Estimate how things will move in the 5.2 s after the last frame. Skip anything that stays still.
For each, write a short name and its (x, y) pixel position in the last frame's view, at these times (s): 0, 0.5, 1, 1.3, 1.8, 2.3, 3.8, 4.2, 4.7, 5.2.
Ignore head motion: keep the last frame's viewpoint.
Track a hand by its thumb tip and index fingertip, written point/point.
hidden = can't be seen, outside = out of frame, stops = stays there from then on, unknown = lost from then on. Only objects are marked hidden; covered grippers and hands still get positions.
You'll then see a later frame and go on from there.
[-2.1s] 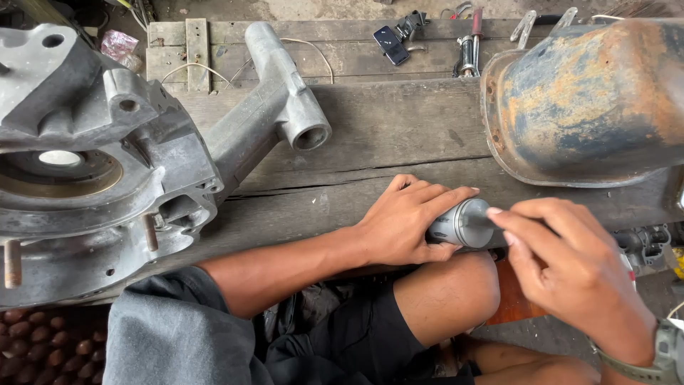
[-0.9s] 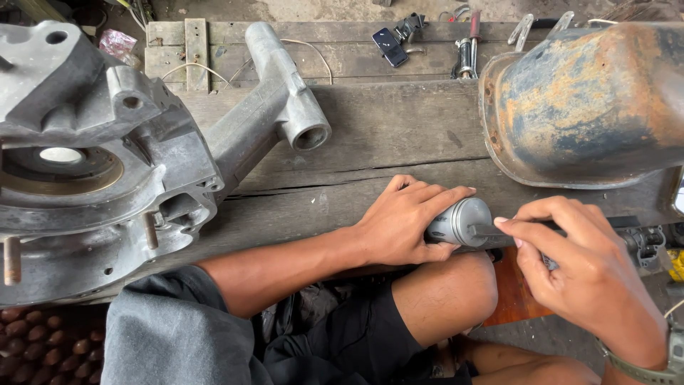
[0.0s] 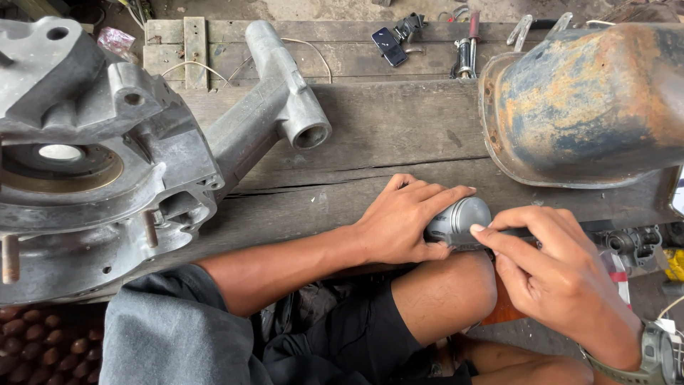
thin dark metal blade: (525, 231) (552, 221) (546, 221) (555, 215) (536, 224) (543, 222) (539, 221) (549, 217) (539, 223) (530, 226)
right hand: (510, 237)/(477, 235) (526, 232)/(499, 226) (526, 229)/(495, 222) (539, 226)/(504, 218) (523, 232)/(486, 228) (529, 233)/(493, 228) (523, 231)/(492, 223) (530, 229)/(501, 216) (519, 232)/(494, 217) (519, 236)/(484, 229)

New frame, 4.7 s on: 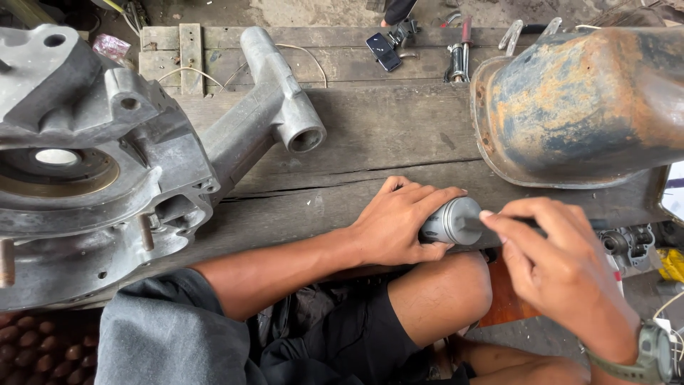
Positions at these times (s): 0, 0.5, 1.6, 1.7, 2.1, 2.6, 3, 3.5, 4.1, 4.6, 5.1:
right hand: (510, 232)/(486, 218) (511, 236)/(477, 230) (514, 234)/(478, 227) (523, 228)/(495, 213) (522, 230)/(494, 216) (508, 236)/(476, 229) (511, 238)/(481, 228) (522, 231)/(496, 216) (515, 229)/(485, 222) (515, 226)/(488, 213) (507, 234)/(476, 227)

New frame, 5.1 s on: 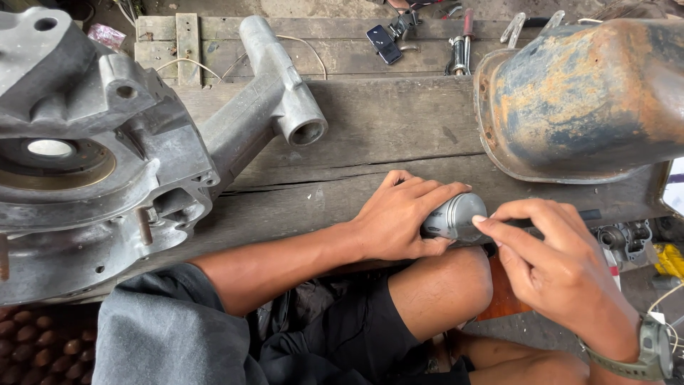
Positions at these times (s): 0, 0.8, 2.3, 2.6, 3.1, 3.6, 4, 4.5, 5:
thin dark metal blade: (522, 222) (538, 220) (542, 216) (550, 213) (528, 224) (545, 217) (546, 217) (524, 229) (544, 219)
right hand: (510, 230)/(478, 223) (520, 230)/(492, 216) (519, 223)/(496, 209) (526, 221)/(500, 206) (512, 228)/(480, 222) (524, 225)/(495, 213) (524, 224)/(497, 208) (511, 234)/(477, 227) (525, 226)/(497, 210)

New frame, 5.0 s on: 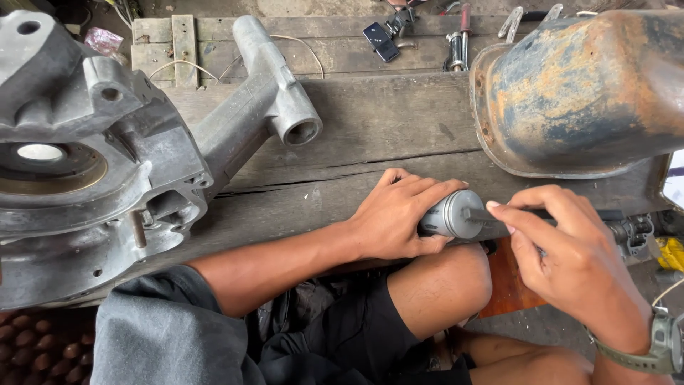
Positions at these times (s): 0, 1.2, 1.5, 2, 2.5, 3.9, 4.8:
thin dark metal blade: (541, 214) (515, 227) (524, 222) (535, 216) (528, 217) (526, 220) (535, 212)
right hand: (521, 222)/(493, 206) (502, 232)/(470, 223) (507, 227)/(476, 215) (511, 222)/(485, 208) (507, 221)/(484, 204) (507, 220)/(481, 205) (510, 217)/(486, 198)

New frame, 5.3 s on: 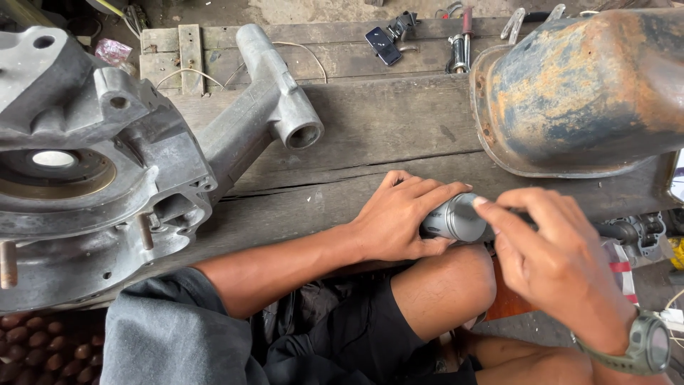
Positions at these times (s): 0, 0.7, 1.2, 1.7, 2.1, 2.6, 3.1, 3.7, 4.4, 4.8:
thin dark metal blade: (524, 216) (524, 216) (516, 221) (534, 212) (527, 216) (517, 222) (526, 216) (539, 210) stops
right hand: (503, 220)/(478, 205) (507, 220)/(478, 205) (508, 229)/(470, 217) (511, 215)/(485, 201) (508, 219)/(480, 205) (506, 225)/(471, 217) (506, 219)/(480, 204) (515, 214)/(490, 198) stops

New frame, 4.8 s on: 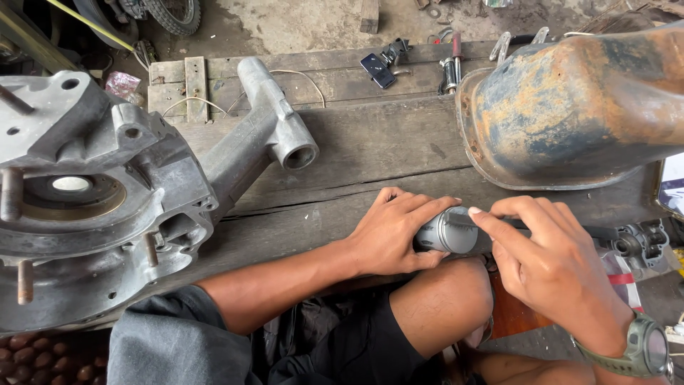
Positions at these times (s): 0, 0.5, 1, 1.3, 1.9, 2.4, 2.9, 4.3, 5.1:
thin dark metal blade: (519, 225) (508, 232) (507, 234) (500, 243) (516, 231) (506, 237) (528, 223) stops
right hand: (504, 226)/(474, 214) (491, 236)/(464, 223) (495, 241)/(465, 227) (482, 247)/(457, 234) (478, 237)/(469, 220) (467, 245)/(461, 231) (488, 224)/(481, 211) (493, 226)/(478, 215) (502, 229)/(479, 222)

